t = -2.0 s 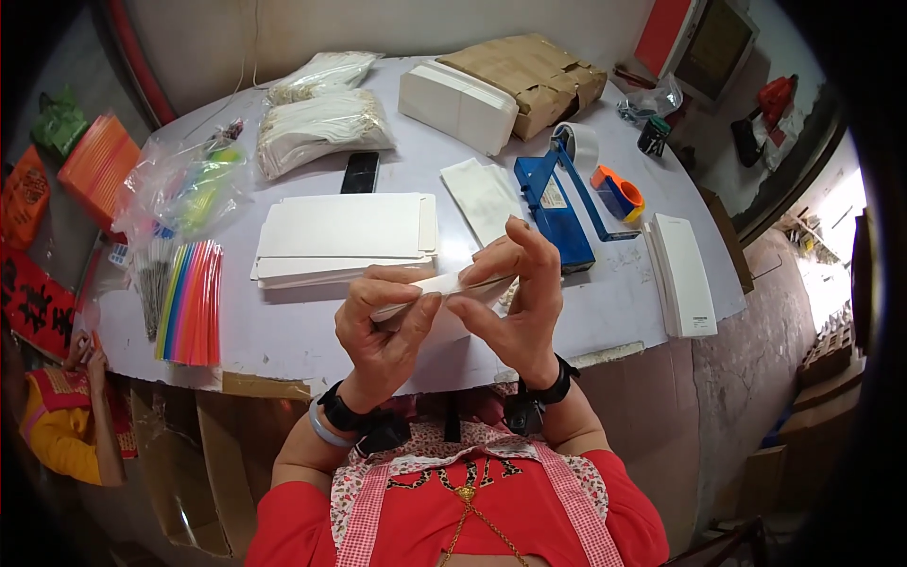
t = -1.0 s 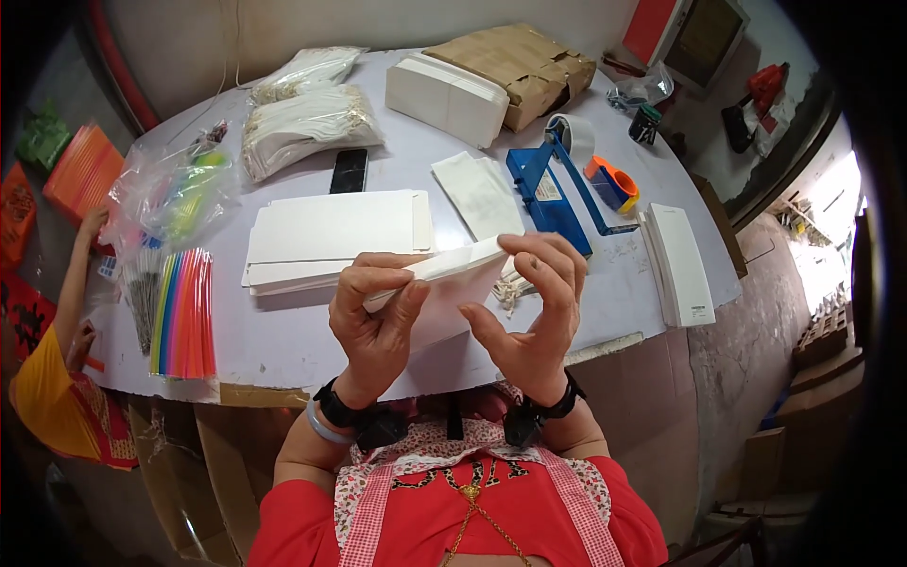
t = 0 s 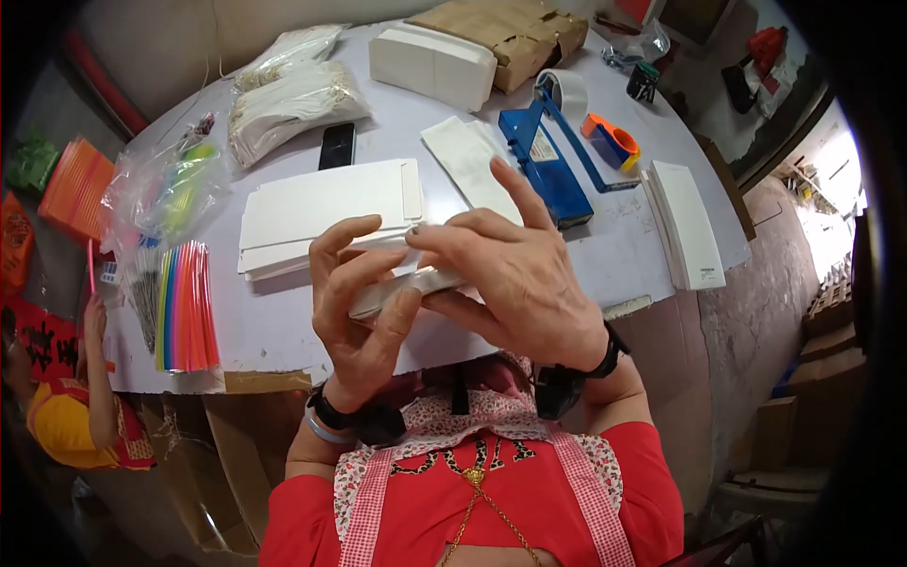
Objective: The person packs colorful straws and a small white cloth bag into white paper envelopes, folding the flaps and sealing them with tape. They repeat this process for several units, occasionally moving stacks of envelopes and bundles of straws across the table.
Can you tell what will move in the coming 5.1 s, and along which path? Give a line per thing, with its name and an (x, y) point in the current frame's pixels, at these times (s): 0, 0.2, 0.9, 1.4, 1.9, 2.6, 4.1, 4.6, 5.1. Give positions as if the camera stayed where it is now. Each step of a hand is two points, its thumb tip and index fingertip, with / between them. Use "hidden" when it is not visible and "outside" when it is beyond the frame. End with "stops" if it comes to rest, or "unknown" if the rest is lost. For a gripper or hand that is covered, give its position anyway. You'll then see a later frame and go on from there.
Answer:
white paper envelope box: (422, 301) (431, 275) (711, 226) stops
white paper envelope box: (330, 206) (330, 206) (330, 206) (330, 206) (330, 206) (321, 182) (426, 326) (421, 328) (424, 318)
left hand: (411, 275)/(374, 231) (376, 271)/(367, 247) (492, 253)/(502, 249) (389, 249)/(396, 249) (334, 235)/(306, 208) (313, 226)/(280, 196) (420, 342)/(414, 309) (404, 329)/(398, 298) (402, 301)/(396, 300)
right hand: (433, 284)/(425, 238) (490, 273)/(504, 193) (741, 272)/(731, 269) (688, 276)/(707, 252) (609, 252)/(609, 237) (382, 157)/(380, 154) (426, 344)/(435, 292) (485, 323)/(482, 287) (502, 281)/(503, 255)

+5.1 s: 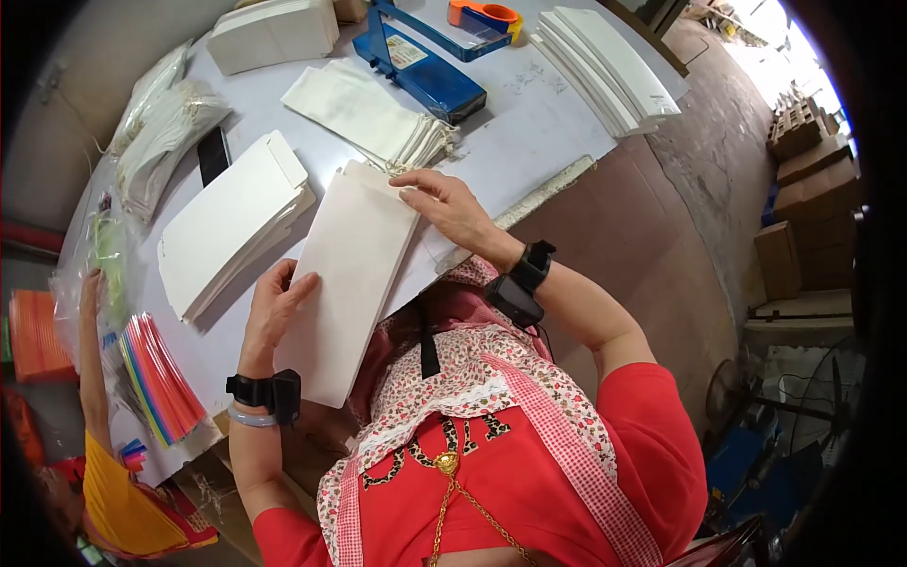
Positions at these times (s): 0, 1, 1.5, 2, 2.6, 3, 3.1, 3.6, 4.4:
white paper envelope box: (347, 281) (244, 219) (226, 233) (246, 253) (240, 237) (238, 242) (241, 246) (232, 253) (242, 242)
left hand: (315, 276)/(313, 277) (197, 264)/(131, 264) (164, 289)/(123, 292) (172, 291)/(150, 291) (160, 277)/(150, 269) (159, 274)/(146, 265) (163, 280)/(148, 271) (183, 278)/(165, 263) (180, 237)/(177, 217)
right hand: (404, 207)/(395, 180) (282, 154)/(257, 92) (272, 181)/(243, 109) (280, 203)/(242, 163) (278, 183)/(255, 162) (268, 170)/(257, 161) (267, 172)/(254, 162) (263, 192)/(250, 175) (271, 145)/(253, 140)

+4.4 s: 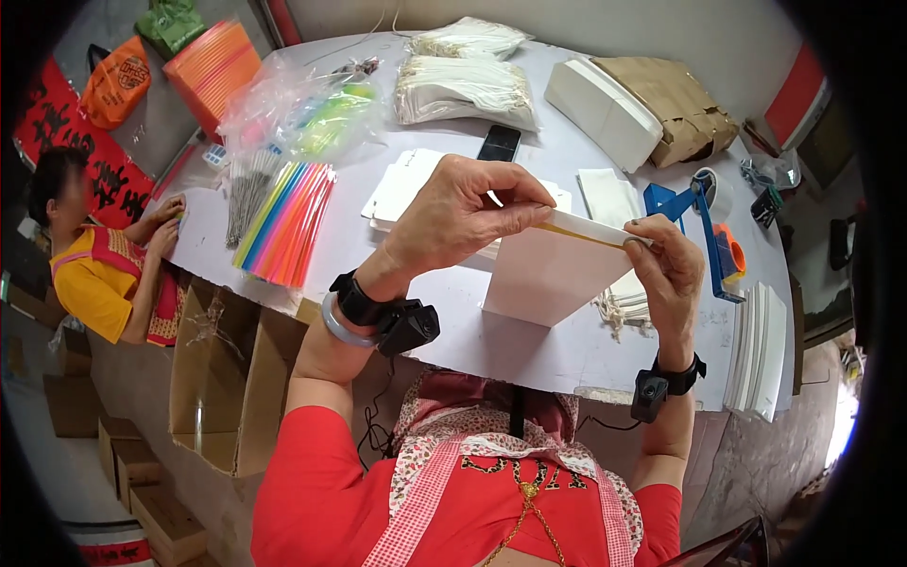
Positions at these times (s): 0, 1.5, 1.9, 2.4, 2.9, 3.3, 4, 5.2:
white paper envelope box: (556, 268) (559, 271) (560, 274) (559, 275) (556, 272) (570, 250) (566, 272) (564, 273)
left hand: (543, 222)/(547, 206) (510, 219)/(515, 211) (513, 226)/(528, 213) (517, 235)/(531, 223) (519, 232)/(528, 218) (533, 305)/(527, 268) (629, 383)/(627, 350) (530, 244)/(517, 195)
right hand: (628, 244)/(625, 229) (620, 253)/(619, 238) (604, 266)/(611, 247) (603, 275)/(614, 262) (603, 271)/(615, 256) (603, 237)/(613, 220) (618, 227)/(607, 213) (614, 251)/(622, 229)

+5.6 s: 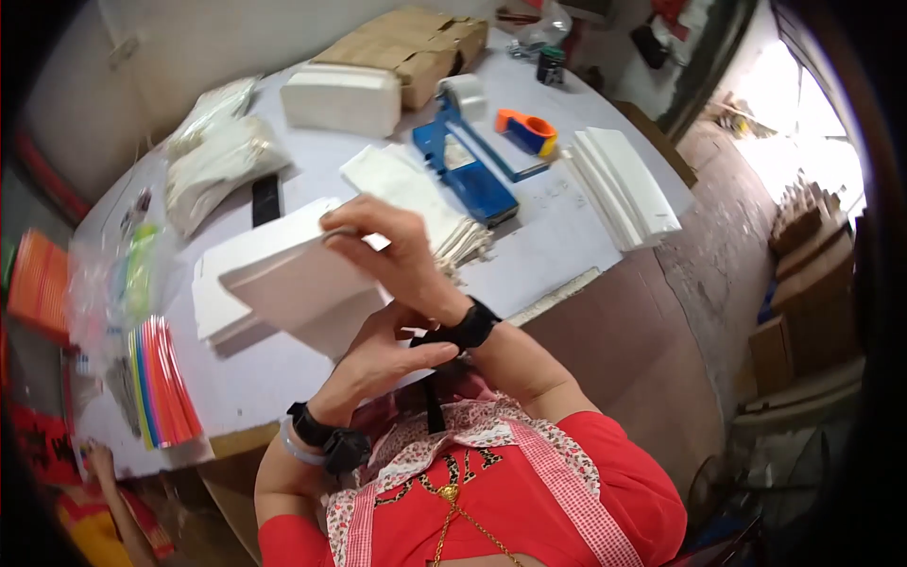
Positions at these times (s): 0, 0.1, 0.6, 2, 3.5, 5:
white paper envelope box: (302, 288) (308, 286) (319, 303) (306, 316) (301, 312) (316, 317)
left hand: (441, 348)/(431, 309) (448, 350)/(444, 316) (442, 350)/(446, 307) (253, 322)/(238, 313) (242, 276)/(239, 275) (253, 281)/(252, 272)
right hand: (331, 245)/(325, 223) (322, 247)/(318, 227) (318, 241)/(312, 228) (348, 274)/(334, 245) (332, 356)/(317, 324) (347, 301)/(327, 275)

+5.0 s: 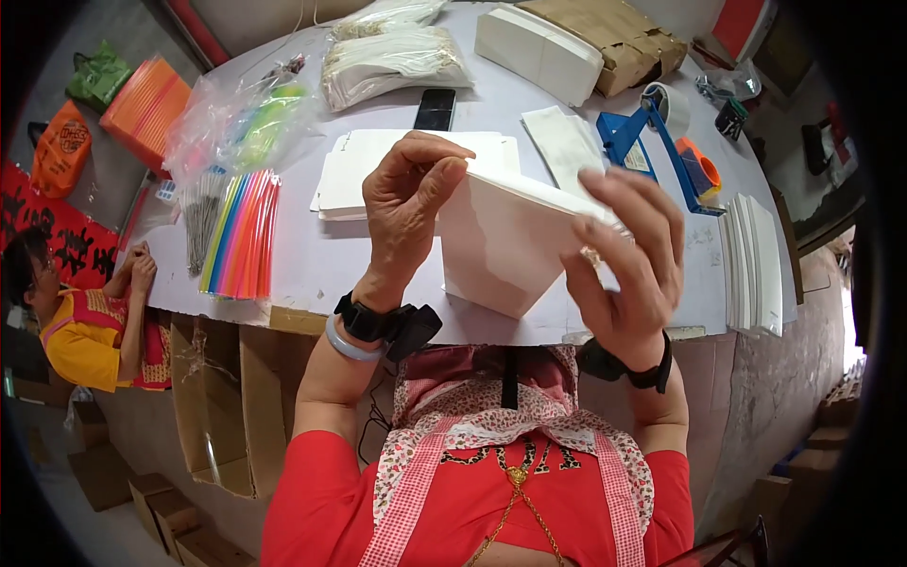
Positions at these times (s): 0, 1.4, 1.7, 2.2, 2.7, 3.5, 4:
piece of clear tape: hidden hidden (691, 200) (716, 237) (645, 260) (507, 176) (502, 200)
left hand: (460, 168)/(460, 159) (447, 201)/(439, 189) (433, 203)/(432, 190) (443, 198)/(442, 187) (458, 188)/(458, 175) (462, 193)/(471, 177) (482, 217)/(468, 199)
right hand: (561, 240)/(572, 205) (712, 193)/(713, 194) (700, 190)/(693, 195) (722, 221)/(720, 231) (655, 262)/(651, 263) (534, 193)/(547, 179) (527, 195)/(541, 176)

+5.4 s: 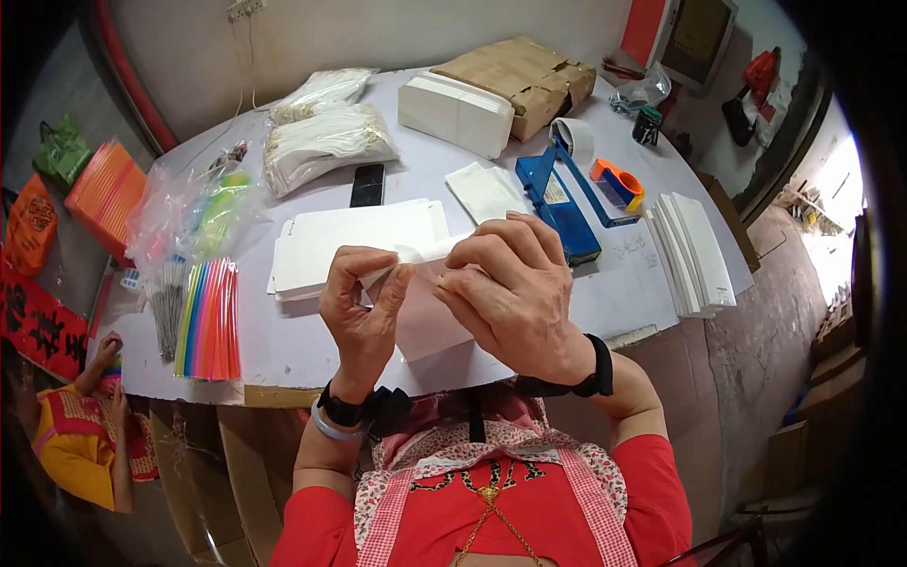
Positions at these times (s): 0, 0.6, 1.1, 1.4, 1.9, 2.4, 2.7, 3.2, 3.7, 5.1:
white paper envelope box: (429, 301) (431, 299) (434, 302) (432, 297) (440, 316) (430, 335) (441, 351) (436, 361) (439, 352) (469, 333)
pack of colorful straws: (207, 319) (207, 319) (207, 319) (207, 319) (207, 319) (207, 319) (207, 319) (210, 324) (206, 269) (522, 245)
white cloth drawstring bag: (486, 197) (486, 197) (486, 197) (486, 197) (486, 197) (486, 197) (486, 197) (486, 197) (486, 197) (497, 179)
left hand: (409, 271)/(389, 261) (407, 271)/(389, 261) (411, 280)/(393, 267) (407, 281)/(388, 269) (418, 299)/(408, 274) (309, 276)/(312, 257) (287, 279)/(290, 278) (211, 318)/(193, 312) (186, 278)/(188, 271) (461, 179)/(456, 172)
right hand: (446, 286)/(455, 276) (455, 280)/(455, 266) (466, 269)/(470, 201) (487, 256)/(495, 196) (460, 284)/(446, 265) (436, 370)/(420, 339) (428, 394)/(410, 375) (547, 346)/(544, 337) (490, 335)/(488, 295) (551, 276)/(548, 261)

